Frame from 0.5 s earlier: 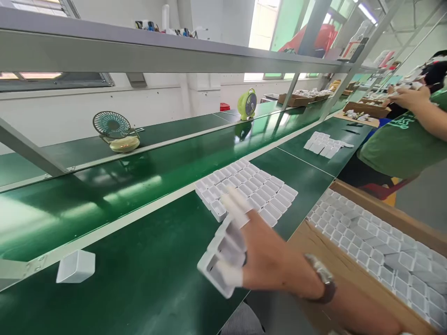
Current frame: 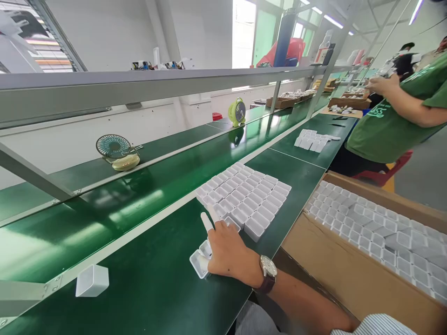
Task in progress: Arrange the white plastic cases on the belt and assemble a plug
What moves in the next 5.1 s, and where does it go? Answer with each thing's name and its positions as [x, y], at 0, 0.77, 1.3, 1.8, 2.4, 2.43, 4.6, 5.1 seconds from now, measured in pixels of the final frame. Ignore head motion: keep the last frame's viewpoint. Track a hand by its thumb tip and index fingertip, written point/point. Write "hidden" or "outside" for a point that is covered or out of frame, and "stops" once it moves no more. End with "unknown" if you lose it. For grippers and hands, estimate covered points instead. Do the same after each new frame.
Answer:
first row of white plastic cases: [212, 246] [218, 237] [222, 232] [205, 226] [193, 202] [192, 202] [186, 204] [186, 204]
right hand: [212, 256]/[213, 247] [237, 270]/[232, 267] [232, 282]/[234, 281] [234, 280]/[235, 280] [236, 273]/[239, 283] [237, 272]/[241, 283] unknown

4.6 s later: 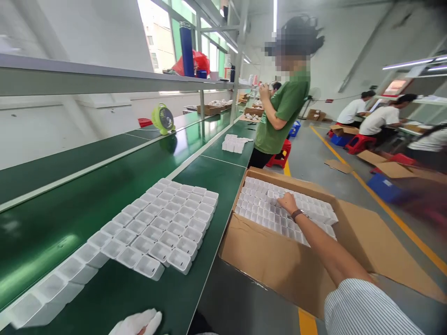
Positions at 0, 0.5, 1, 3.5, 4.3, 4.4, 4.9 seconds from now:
third row of white plastic cases: hidden hidden hidden [301, 208] [176, 283] outside outside

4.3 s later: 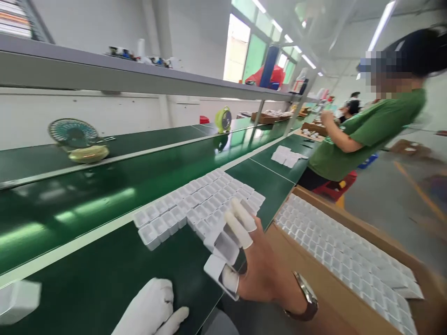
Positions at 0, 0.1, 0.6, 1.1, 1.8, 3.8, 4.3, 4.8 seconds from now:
third row of white plastic cases: [223, 248] [183, 276] [155, 267] [162, 253] [164, 248] hidden [169, 242] [169, 242]
right hand: [224, 260]/[229, 216] [187, 285]/[185, 241] [163, 270]/[166, 266] [187, 265]/[180, 256] [187, 276]/[180, 253] unknown

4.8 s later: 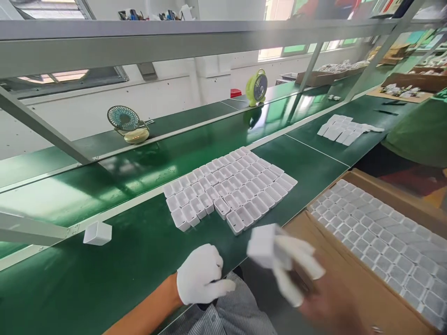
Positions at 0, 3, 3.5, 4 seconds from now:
fourth row of white plastic cases: [271, 248] [208, 218] stops
fifth row of white plastic cases: hidden outside [181, 283] [172, 264]
right hand: [285, 265]/[285, 244] outside [181, 316]/[193, 266] [180, 283]/[186, 283]

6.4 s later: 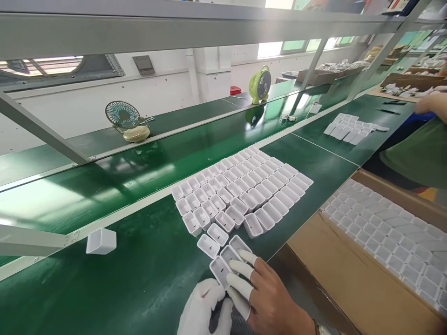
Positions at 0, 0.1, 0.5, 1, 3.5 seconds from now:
fifth row of white plastic cases: [230, 261] [233, 256] [236, 245] [238, 239] [242, 243]
right hand: [248, 292]/[252, 306] [249, 287]/[255, 305] [249, 272]/[251, 291] [234, 270]/[232, 267] [327, 274]/[314, 270]

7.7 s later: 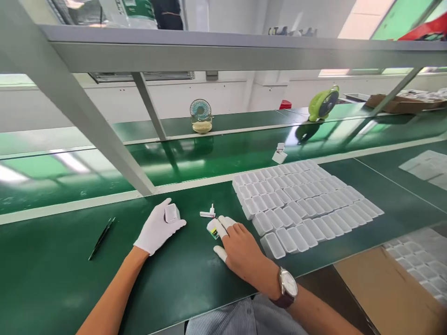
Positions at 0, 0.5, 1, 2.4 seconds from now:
single white plastic case: [171, 213] [171, 213] [172, 223] [183, 237]
small circuit board with white plug cap: [212, 226] [214, 231] [206, 234] [192, 232]
left hand: [183, 218]/[169, 199] [184, 219]/[173, 202] [183, 233]/[175, 214] [184, 244]/[187, 216]
right hand: [219, 246]/[223, 243] [227, 249]/[222, 244] [219, 240]/[211, 234] [203, 239]/[197, 219]

